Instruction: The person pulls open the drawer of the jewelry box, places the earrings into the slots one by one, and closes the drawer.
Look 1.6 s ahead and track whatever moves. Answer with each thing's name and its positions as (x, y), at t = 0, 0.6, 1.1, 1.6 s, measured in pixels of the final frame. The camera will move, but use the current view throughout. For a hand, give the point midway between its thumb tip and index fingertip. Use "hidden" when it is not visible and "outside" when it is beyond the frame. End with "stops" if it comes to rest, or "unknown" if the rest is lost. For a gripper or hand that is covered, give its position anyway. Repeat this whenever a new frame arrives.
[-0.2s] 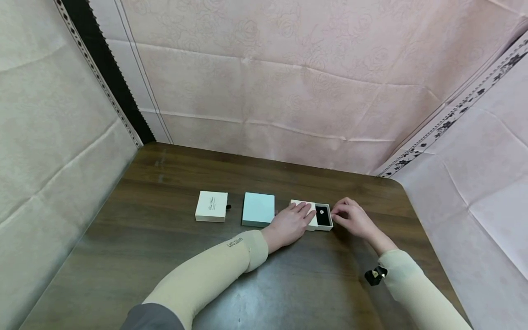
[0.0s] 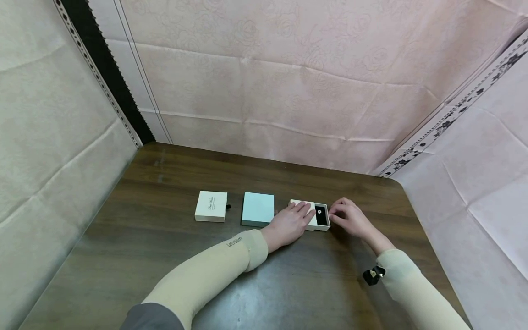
right hand: (328, 217) (321, 215) (315, 215) (314, 215)

